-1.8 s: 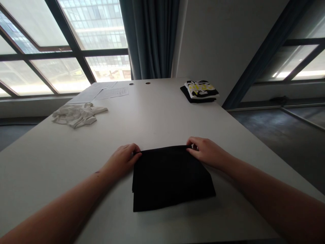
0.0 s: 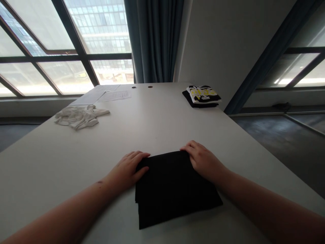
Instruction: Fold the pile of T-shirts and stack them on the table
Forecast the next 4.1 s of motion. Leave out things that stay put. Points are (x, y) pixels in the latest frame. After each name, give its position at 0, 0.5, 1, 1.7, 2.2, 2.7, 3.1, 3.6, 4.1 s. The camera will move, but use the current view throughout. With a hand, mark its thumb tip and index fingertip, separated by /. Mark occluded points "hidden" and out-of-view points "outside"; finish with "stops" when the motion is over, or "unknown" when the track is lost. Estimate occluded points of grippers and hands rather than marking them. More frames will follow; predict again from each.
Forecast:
black T-shirt: (175, 187) (176, 184) (173, 182) (177, 104) (205, 50) (204, 90) (204, 89) (205, 90) (206, 91)
left hand: (145, 166)/(150, 156) (161, 204)/(173, 182) (157, 194)/(170, 174) (159, 199)/(174, 180) (155, 181)/(164, 163) (155, 180)/(165, 162) (155, 180)/(165, 162) (148, 167)/(155, 154) (95, 122)/(91, 119)
right hand: (190, 154)/(179, 152) (185, 153)/(187, 152) (188, 167)/(179, 157) (182, 92)/(170, 92) (208, 71)/(213, 63) (204, 97)/(210, 94) (193, 99)/(197, 94) (192, 105)/(197, 99) (171, 138)/(167, 131)

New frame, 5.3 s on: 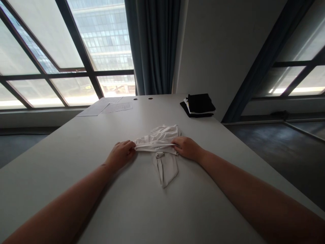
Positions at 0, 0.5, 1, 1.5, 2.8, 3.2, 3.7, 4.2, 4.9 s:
white T-shirt: (161, 146) (158, 169) (161, 179) (144, 176) (148, 163) (149, 171) (151, 167) (152, 159) (156, 149)
left hand: (133, 149)/(135, 149) (138, 151)/(138, 145) (142, 166)/(145, 148) (134, 147)/(132, 147) (128, 155)/(132, 147) (139, 164)/(143, 161) (112, 133)/(111, 136) (132, 154)/(135, 146) (120, 143)/(119, 137)
right hand: (174, 146)/(170, 146) (166, 161)/(155, 161) (165, 181)/(163, 182) (170, 146)/(170, 147) (188, 151)/(189, 149) (171, 163)/(166, 160) (185, 133)/(185, 129) (173, 154)/(172, 153) (199, 134)/(197, 130)

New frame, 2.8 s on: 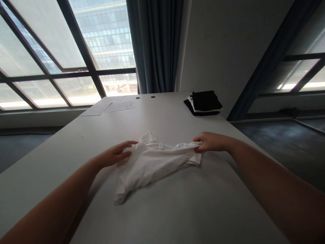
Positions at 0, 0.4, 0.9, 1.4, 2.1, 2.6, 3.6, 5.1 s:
white T-shirt: (152, 164) (154, 172) (156, 168) (156, 159) (160, 149) (159, 146) (158, 141) (157, 178)
left hand: (132, 155)/(136, 147) (144, 165)/(147, 162) (115, 133)/(114, 136) (136, 154)/(138, 146) (123, 142)/(122, 137) (139, 155)/(139, 155) (142, 152)/(146, 143) (135, 148)/(136, 144)
right hand: (195, 151)/(195, 150) (177, 164)/(172, 161) (192, 133)/(192, 128) (179, 154)/(178, 153) (206, 133)/(203, 129) (178, 164)/(172, 158) (171, 152)/(165, 145) (176, 149)/(172, 143)

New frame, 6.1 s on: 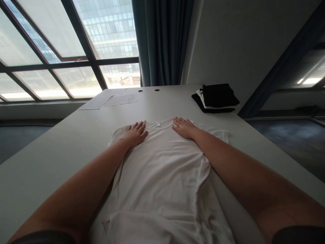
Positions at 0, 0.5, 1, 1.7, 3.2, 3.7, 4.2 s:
left hand: (147, 132)/(145, 124) (147, 133)/(144, 126) (141, 127)/(139, 122) (113, 138)/(115, 136) (113, 138)/(113, 130) (118, 135)/(117, 132) (128, 129)/(122, 124)
right hand: (172, 127)/(173, 119) (170, 129)/(171, 121) (175, 123)/(176, 117) (198, 130)/(201, 123) (198, 129)/(200, 123) (198, 129)/(200, 123) (194, 126)/(196, 120)

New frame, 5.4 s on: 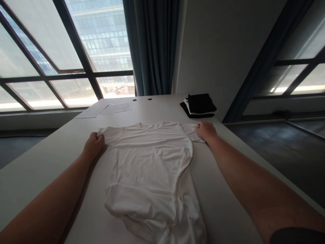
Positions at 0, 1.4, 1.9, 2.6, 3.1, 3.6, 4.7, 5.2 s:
left hand: (103, 136)/(100, 136) (106, 138)/(103, 134) (105, 138)/(104, 135) (103, 141)/(103, 140) (121, 142)/(120, 136) (121, 141)/(119, 135) unknown
right hand: (197, 126)/(198, 125) (183, 126)/(178, 123) (181, 137)/(179, 135) (188, 139)/(187, 136) (180, 135)/(177, 135) (191, 129)/(192, 125) (198, 128)/(200, 121) (184, 126)/(180, 123)

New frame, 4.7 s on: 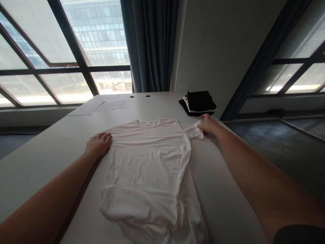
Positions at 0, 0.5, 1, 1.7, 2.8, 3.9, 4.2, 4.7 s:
white T-shirt: (148, 174) (148, 172) (149, 173) (149, 173) (153, 172) stops
right hand: (198, 127)/(200, 119) (183, 124)/(179, 121) (169, 139)/(169, 129) (176, 133)/(171, 131) (166, 130)/(167, 123) stops

